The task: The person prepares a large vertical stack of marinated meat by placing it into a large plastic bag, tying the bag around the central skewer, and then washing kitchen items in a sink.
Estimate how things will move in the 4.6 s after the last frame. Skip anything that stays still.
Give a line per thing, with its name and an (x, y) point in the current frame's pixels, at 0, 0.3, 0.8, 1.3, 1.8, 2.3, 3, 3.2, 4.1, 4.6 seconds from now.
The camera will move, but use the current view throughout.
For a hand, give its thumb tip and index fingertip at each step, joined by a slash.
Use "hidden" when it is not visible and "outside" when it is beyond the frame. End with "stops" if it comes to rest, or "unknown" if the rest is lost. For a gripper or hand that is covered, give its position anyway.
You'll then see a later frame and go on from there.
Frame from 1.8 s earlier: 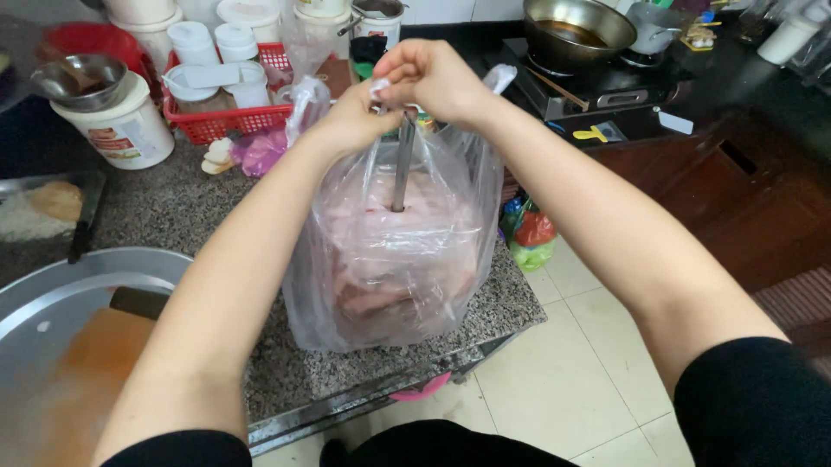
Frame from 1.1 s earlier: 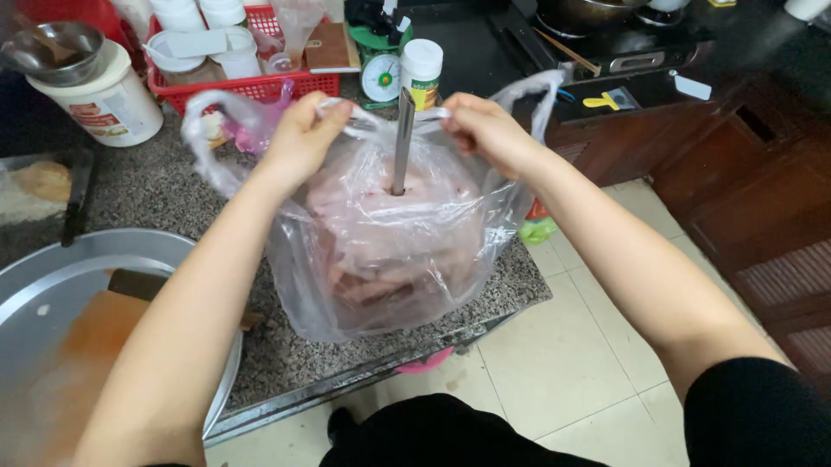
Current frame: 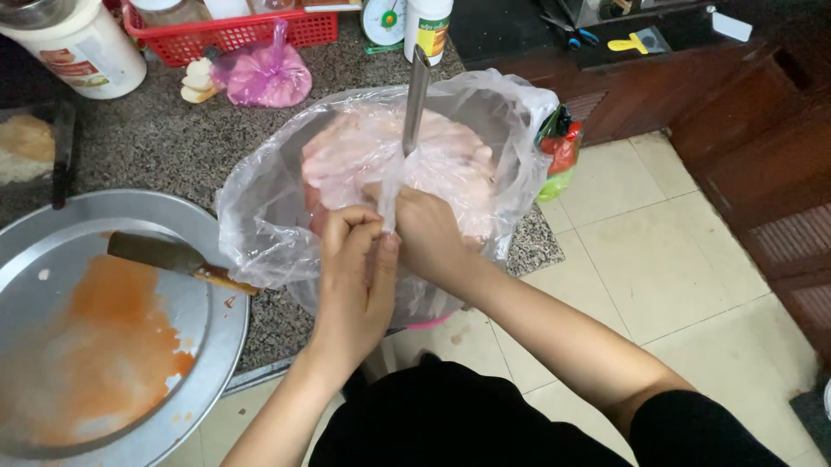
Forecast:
inner clear plastic bag: (400, 175) (401, 173) (401, 197) (415, 179) (399, 162) (418, 182) (418, 186) (418, 199) (419, 188) (417, 198)
left hand: (391, 240)/(390, 232) (417, 252)/(409, 229) (355, 211)/(346, 197) (348, 202)/(343, 188) (434, 227)/(442, 201) (434, 190)/(434, 172) (411, 165)/(415, 164) (410, 173)/(412, 171) (395, 166)/(405, 153) (392, 156)/(398, 146)
right hand: (379, 230)/(367, 189) (386, 233)/(378, 184) (451, 223)/(454, 202) (349, 214)/(335, 154) (465, 209)/(468, 189) (457, 185)/(439, 158) (450, 151)/(439, 137) (436, 144)/(421, 126) (425, 157)/(432, 156) (423, 158)/(422, 161)

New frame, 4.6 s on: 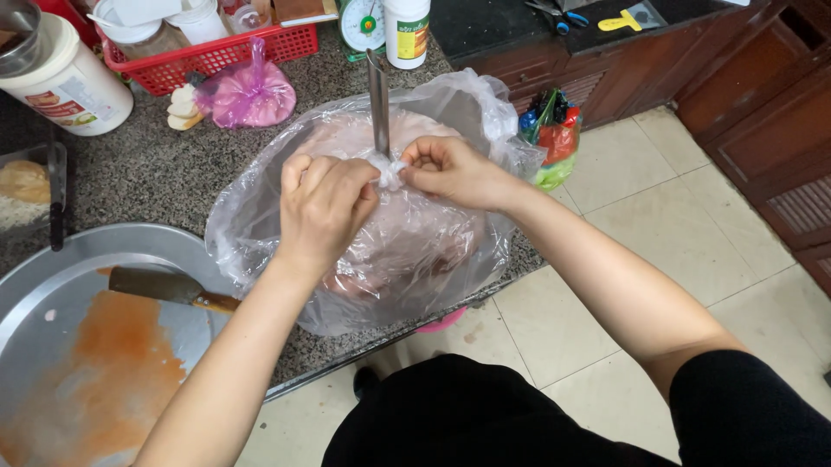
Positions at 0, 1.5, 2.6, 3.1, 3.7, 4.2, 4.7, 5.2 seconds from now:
inner clear plastic bag: (396, 221) (384, 185) (394, 205) (394, 205) hidden hidden hidden hidden
outer clear plastic bag: (377, 266) (377, 266) (374, 234) (385, 270) (373, 258) (366, 218) (390, 214) (398, 196)
left hand: (366, 180)/(368, 171) (436, 285)/(400, 272) (236, 228)/(238, 225) (300, 183)/(273, 149) (384, 163)/(370, 137) (243, 167)/(252, 173) (328, 77)/(331, 43) (404, 97)/(409, 105)
right hand: (402, 175)/(401, 177) (400, 73)/(405, 67) (472, 102)/(516, 24) (482, 188)/(457, 177) (404, 169)/(380, 130) (466, 166)/(469, 175) (449, 66)/(446, 83) (397, 75)/(382, 64)

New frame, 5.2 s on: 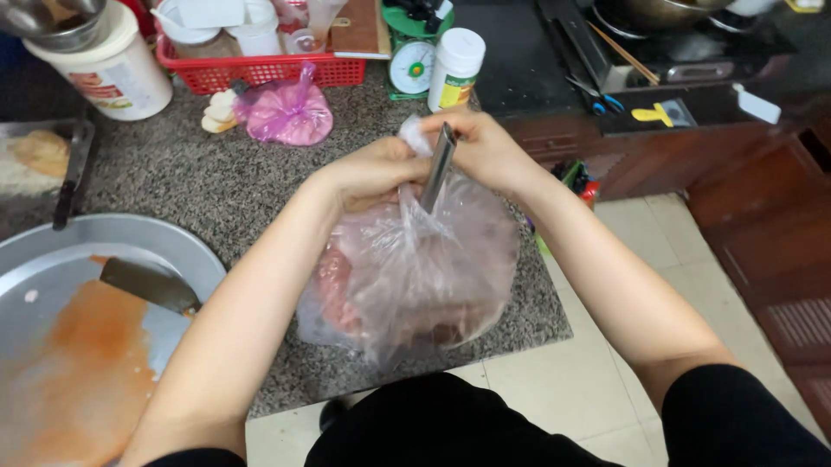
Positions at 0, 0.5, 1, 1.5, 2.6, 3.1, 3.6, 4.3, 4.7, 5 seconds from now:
outer clear plastic bag: (415, 259) (422, 266) (422, 266) (426, 273) (422, 260) (403, 256) (394, 248) (396, 253) (410, 261) (415, 260)
left hand: (439, 166)/(442, 173) (416, 144)/(427, 159) (418, 179)/(401, 166) (430, 188)/(424, 159) (396, 256)/(394, 238) (411, 313)/(400, 306) (355, 336)/(348, 322) (331, 254)/(331, 235) (415, 210)/(418, 197) (415, 218)/(416, 212)
right hand: (435, 143)/(423, 130) (439, 150)/(431, 148) (461, 167)/(445, 164) (439, 177)/(435, 185) (445, 159)/(455, 150) (431, 149)/(445, 139) (445, 147)/(457, 146) (451, 220)/(445, 190) (431, 210)/(432, 199) (427, 222)/(429, 211)

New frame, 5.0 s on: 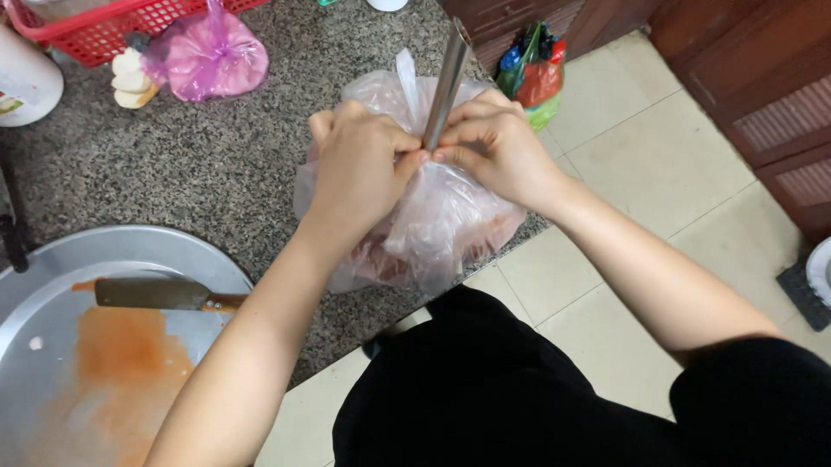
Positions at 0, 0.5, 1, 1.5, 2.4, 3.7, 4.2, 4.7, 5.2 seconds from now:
outer clear plastic bag: (422, 201) (415, 197) (435, 183) (423, 152) (431, 162) (431, 162) (431, 162) hidden hidden
large round sauce-stained metal tray: (104, 370) (104, 370) (104, 370) (104, 370) (125, 395) (534, 449) (818, 376) outside outside
cleaver with wooden handle: (179, 294) (179, 294) (179, 294) (179, 294) (179, 294) outside outside outside outside
left hand: (427, 158)/(423, 150) (412, 156)/(409, 136) (393, 162)/(394, 127) (310, 226)/(280, 204) outside outside (650, 433)/(657, 423) (800, 272)/(806, 264) outside
right hand: (438, 159)/(437, 145) (436, 161)/(437, 143) (436, 141)/(421, 118) (427, 123)/(415, 109) (556, 339)/(552, 333) outside outside outside outside

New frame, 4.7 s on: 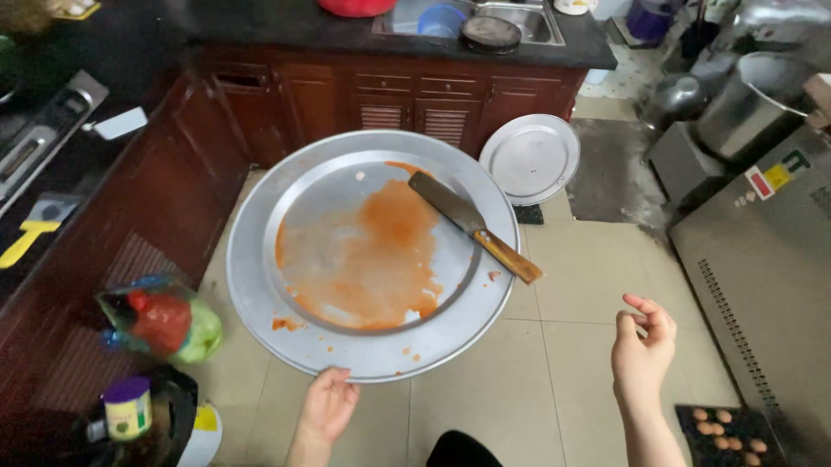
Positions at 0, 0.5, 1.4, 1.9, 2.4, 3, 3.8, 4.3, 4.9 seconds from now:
large round sauce-stained metal tray: (373, 253) (324, 54) outside outside stops
cleaver with wooden handle: (473, 224) (404, 43) outside outside stops
left hand: (344, 375)/(343, 361) (311, 161)/(308, 156) (323, 13)/(320, 8) outside (459, 9)/(462, 9) outside outside (443, 3)/outside outside
right hand: (623, 314)/(627, 300) (544, 125)/(549, 115) (480, 12)/(482, 8) outside outside outside outside/(451, 4) outside outside/(458, 7)

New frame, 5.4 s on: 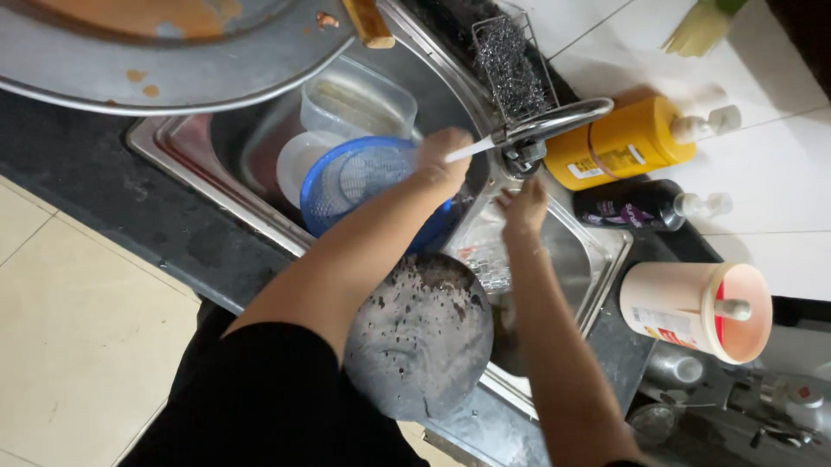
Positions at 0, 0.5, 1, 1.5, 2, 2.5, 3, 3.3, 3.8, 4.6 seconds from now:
chrome faucet handle: (523, 156) (547, 160) (545, 170) (545, 170) (545, 170) (545, 170) (545, 170) (545, 170) (545, 170) (515, 164)
left hand: (463, 156)/(461, 157) (484, 182)/(465, 179) (470, 182)/(453, 163) (471, 194)/(468, 179) (465, 187)/(466, 184) (460, 210)/(464, 206) (458, 223)/(462, 214) (474, 216)/(480, 208) (464, 190)/(466, 180) (481, 169)/(471, 166)
right hand: (517, 181)/(522, 170) (552, 155)/(543, 157) (461, 198)/(474, 187) (462, 201)/(471, 198) (483, 202)/(468, 200) (471, 227)/(461, 215) (480, 240)/(467, 224) (478, 240)/(485, 213) (497, 201)/(491, 196) (514, 172)/(514, 169)

